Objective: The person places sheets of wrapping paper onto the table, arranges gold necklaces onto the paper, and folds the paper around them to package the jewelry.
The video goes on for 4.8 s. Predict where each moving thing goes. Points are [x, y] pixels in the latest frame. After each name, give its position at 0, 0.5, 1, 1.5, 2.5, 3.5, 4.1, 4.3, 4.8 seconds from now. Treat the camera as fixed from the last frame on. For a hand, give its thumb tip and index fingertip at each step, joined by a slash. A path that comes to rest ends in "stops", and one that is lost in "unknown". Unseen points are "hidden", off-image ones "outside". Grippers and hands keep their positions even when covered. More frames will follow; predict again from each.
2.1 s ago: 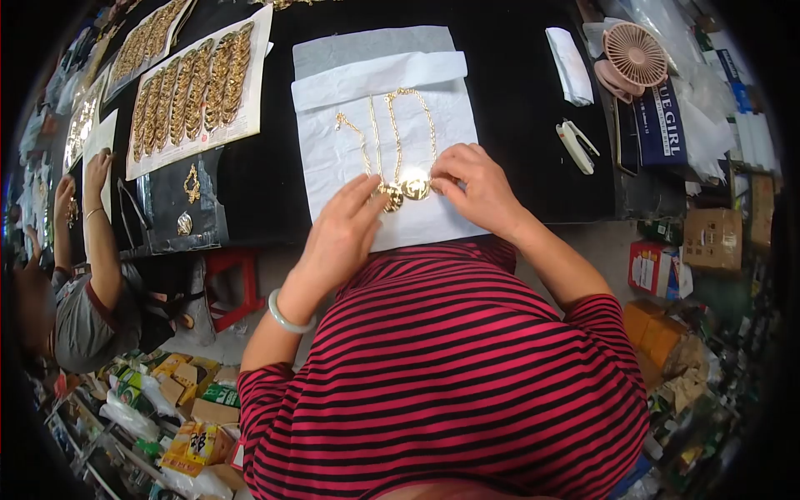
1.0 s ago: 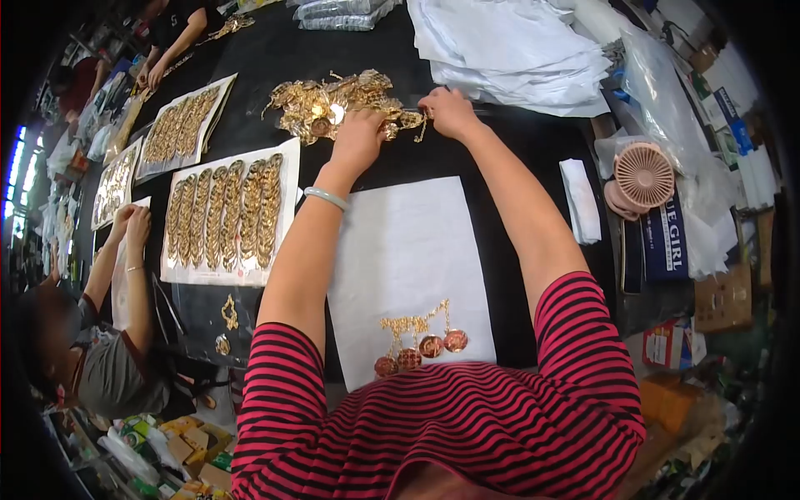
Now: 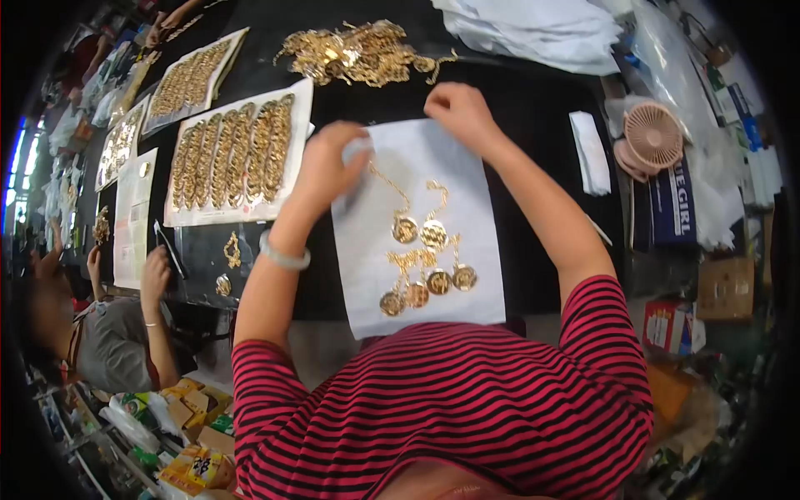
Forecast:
gold pendant necklace: hidden [330, 55] [365, 207] [377, 239] stops
gold pendant necklace: hidden [422, 37] [462, 198] [460, 232] stops
gold checkered pendant necklace: hidden hidden hidden hidden [343, 46] [391, 202] stops
gold checkered pendant necklace: hidden hidden hidden hidden [414, 40] [409, 195] stops
gold pendant necklace: hidden hidden hidden hidden hidden [386, 34] [418, 14] outside [477, 47]
left hand: [368, 154]/[368, 138] [334, 68]/[325, 56] [362, 206]/[357, 195] [392, 190]/[401, 163] [354, 49]/[344, 47] [377, 56]/[369, 51] [365, 44]/[361, 43] [394, 35]/[390, 35] [407, 44]/[398, 43]
right hand: [427, 108]/[428, 106] [422, 33]/[429, 33] [469, 196]/[465, 185] [425, 183]/[417, 171] [410, 33]/[412, 39] [388, 43]/[391, 36] [414, 21]/[422, 20] [453, 1]/[462, 4] [474, 47]/[477, 44]

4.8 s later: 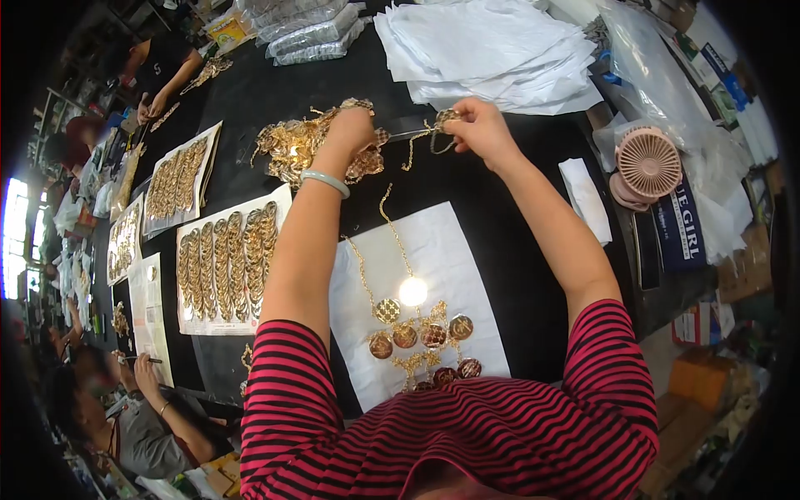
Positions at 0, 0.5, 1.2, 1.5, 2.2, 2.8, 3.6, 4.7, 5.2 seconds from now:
white wrapping paper sheet: [415, 304] [415, 304] [415, 304] [415, 304] [415, 304] [415, 304] [406, 306] [415, 328] [415, 328]
gold pendant necklace: [381, 345] [381, 345] [381, 345] [381, 345] [381, 345] [381, 345] [381, 345] [386, 370] [385, 369]
gold pendant necklace: [446, 121] [443, 262] [425, 290] [422, 297] stops
left hand: [376, 125]/[367, 125] [352, 307]/[359, 292] [381, 319]/[374, 301] [365, 246]/[352, 230] [367, 258]/[362, 238] [368, 287]/[374, 263] [400, 432]/[399, 428] [392, 388]/[394, 371] [398, 437]/[401, 434]
right hand: [442, 123]/[445, 118] [445, 262]/[445, 254] [421, 298]/[417, 280] [388, 227]/[395, 213] [394, 230]/[393, 224] [413, 274]/[404, 267] [497, 393]/[491, 387] [453, 349]/[443, 338] [494, 409]/[490, 402]

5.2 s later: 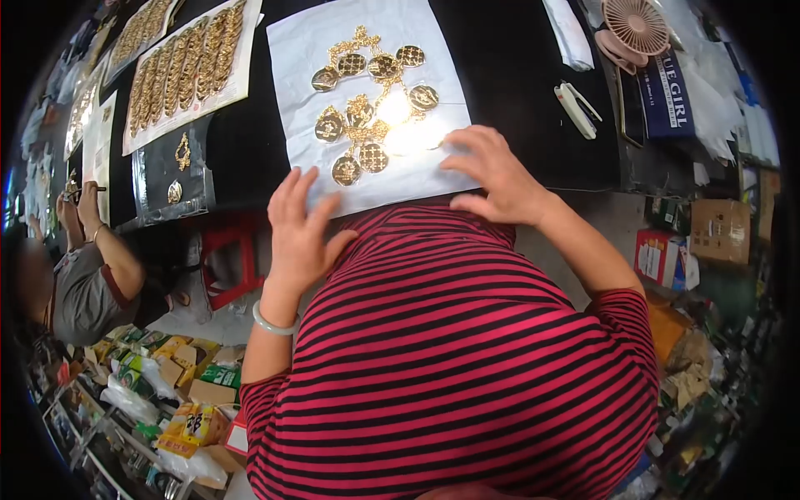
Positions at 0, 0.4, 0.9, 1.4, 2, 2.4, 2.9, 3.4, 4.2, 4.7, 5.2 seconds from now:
white wrapping paper sheet: [372, 106] [371, 93] [369, 105] [372, 104] [370, 98] [365, 85] [367, 83] [356, 64] [358, 50] [356, 46] [361, 38]
left hand: [332, 212]/[336, 199] [320, 208]/[321, 196] [320, 200]/[318, 194] [316, 189]/[314, 191] [304, 187]/[302, 185] [309, 160]/[304, 146] [345, 182]/[347, 159] [299, 124]/[300, 99] [287, 95]/[277, 89] [299, 92]/[295, 96] [333, 80]/[326, 78]
right hand: [459, 186]/[456, 167] [464, 167]/[463, 164] [464, 159]/[464, 161] [457, 182]/[455, 161] [459, 156]/[460, 154] [451, 120]/[456, 119] [451, 147]/[448, 141] [435, 80]/[435, 73] [448, 66]/[457, 61] [432, 78]/[432, 88] [435, 57]/[445, 51]

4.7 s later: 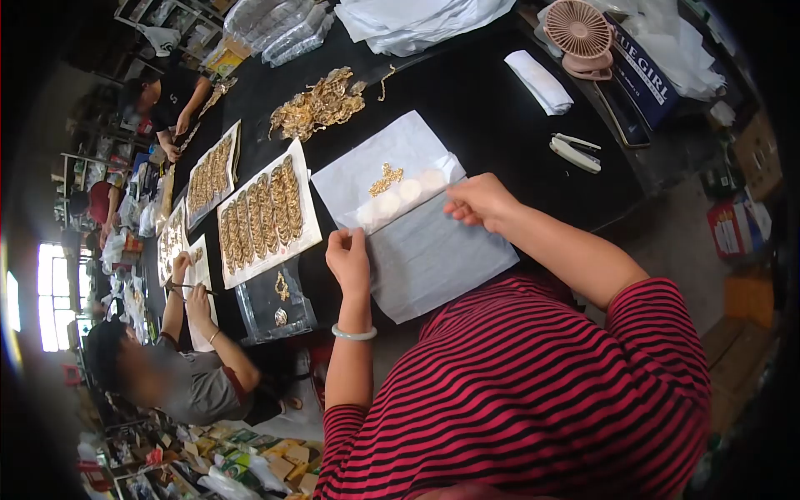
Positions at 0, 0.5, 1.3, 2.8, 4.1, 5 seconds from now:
white wrapping paper sheet: [390, 175] [384, 171] [385, 163] [374, 178] [353, 186] [371, 161]
left hand: [358, 230]/[356, 234] [378, 218]/[372, 218] [423, 217]/[402, 179] [421, 209]/[404, 177] [356, 200]/[326, 193] [350, 186]/[347, 178]
right hand: [447, 191]/[450, 198] [442, 173]/[447, 164] [444, 204]/[448, 213] [439, 167]/[448, 166] [430, 194]/[427, 179] [406, 145]/[406, 140]

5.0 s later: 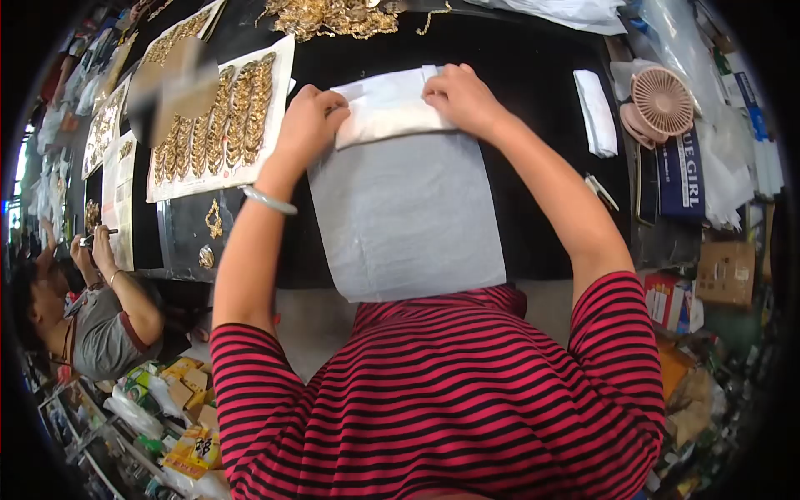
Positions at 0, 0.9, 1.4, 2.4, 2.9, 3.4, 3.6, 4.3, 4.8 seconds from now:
white wrapping paper sheet: [390, 106] [391, 65] [593, 108] [596, 106] stops
left hand: [342, 121]/[342, 109] [399, 204]/[399, 166] [408, 198]/[412, 159] [440, 141]/[442, 101] [439, 145]/[440, 104] stops
right hand: [436, 104]/[438, 97] [413, 72]/[414, 55] [598, 102]/[607, 93] outside outside outside outside outside outside

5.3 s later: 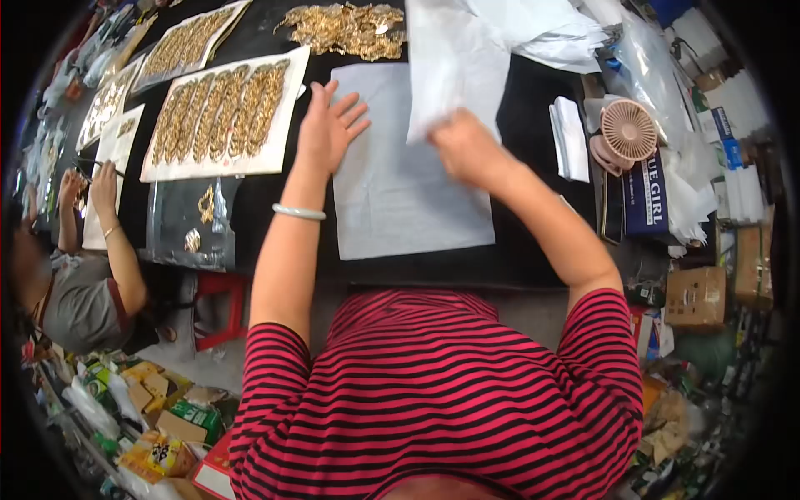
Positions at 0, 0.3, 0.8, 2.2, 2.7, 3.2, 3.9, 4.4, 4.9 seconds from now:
white wrapping paper sheet: [456, 69] [416, 164] [400, 156] [389, 143] [388, 154] stops
gold pendant necklace: hidden hidden hidden hidden [338, 15] outside [387, 184] [385, 198] [385, 198]
gold pendant necklace: hidden hidden hidden hidden [375, 9] outside [419, 181] [413, 189] [413, 193]
left hand: [327, 87]/[342, 85] [337, 99]/[335, 94] [343, 97]/[336, 58] [358, 103]/[357, 82] [349, 26]/[347, 18] outside [384, 199]/[385, 191] [359, 149]/[360, 137] [352, 54]/[353, 45]
right hand: [442, 141]/[433, 136] [431, 257]/[419, 243] [392, 133]/[394, 108] [360, 241]/[336, 216] [366, 28]/[370, 16] outside [419, 174]/[422, 171] [411, 137]/[413, 131] [391, 57]/[392, 51]

